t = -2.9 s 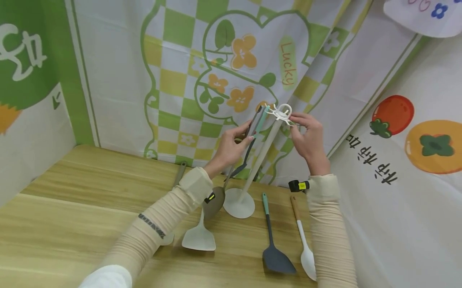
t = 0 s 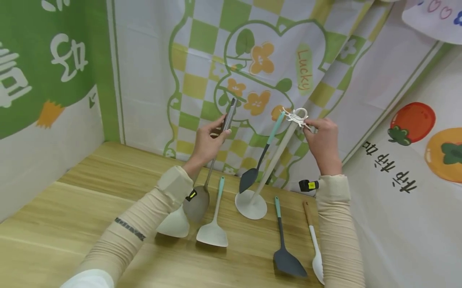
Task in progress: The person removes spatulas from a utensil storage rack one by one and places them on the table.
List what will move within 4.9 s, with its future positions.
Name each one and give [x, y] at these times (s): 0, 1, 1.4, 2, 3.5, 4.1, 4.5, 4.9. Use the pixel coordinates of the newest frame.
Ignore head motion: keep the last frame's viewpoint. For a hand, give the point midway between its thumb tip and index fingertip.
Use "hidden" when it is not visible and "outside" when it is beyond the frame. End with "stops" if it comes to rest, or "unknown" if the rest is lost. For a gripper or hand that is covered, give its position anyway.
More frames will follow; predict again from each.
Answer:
stainless steel spatula: [212, 164] [212, 157] [200, 151] [183, 149] [168, 165] [166, 176] [164, 181] [164, 184]
left hand: [223, 122] [206, 115] [195, 113] [183, 117] [173, 134] [171, 144] [170, 147] [169, 153]

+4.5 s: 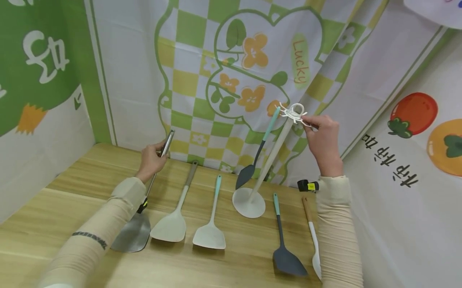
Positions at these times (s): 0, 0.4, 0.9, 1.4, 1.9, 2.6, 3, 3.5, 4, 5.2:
stainless steel spatula: [148, 192] [149, 194] [149, 200] [148, 203] [149, 203] [150, 202] [151, 204] [152, 208] stops
left hand: [162, 148] [162, 154] [161, 166] [159, 171] [158, 173] [160, 173] [168, 159] [196, 146] [233, 140] [265, 131]

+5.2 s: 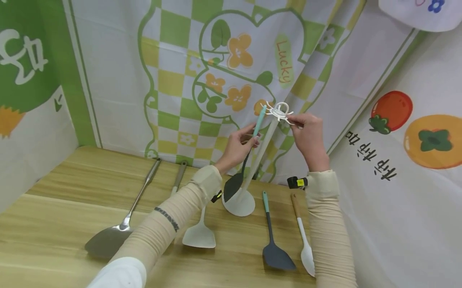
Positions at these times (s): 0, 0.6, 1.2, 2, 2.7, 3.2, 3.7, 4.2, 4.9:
dark spatula with teal handle: [248, 154] [243, 152] [233, 150] [212, 150] [185, 153] [166, 158] [149, 161] [134, 161] [120, 165]
left hand: [251, 130] [247, 127] [239, 125] [218, 123] [189, 125] [170, 128] [154, 131] [139, 130] [128, 133]

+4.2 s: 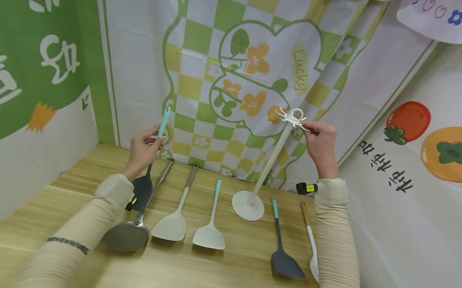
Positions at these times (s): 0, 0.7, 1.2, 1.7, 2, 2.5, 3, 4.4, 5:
dark spatula with teal handle: [152, 159] [139, 163] [131, 167] [127, 171] [125, 173] [122, 176] [121, 178] [119, 182] [119, 183]
left hand: [158, 130] [148, 133] [143, 137] [139, 139] [138, 142] [135, 145] [133, 147] [131, 155] [131, 156]

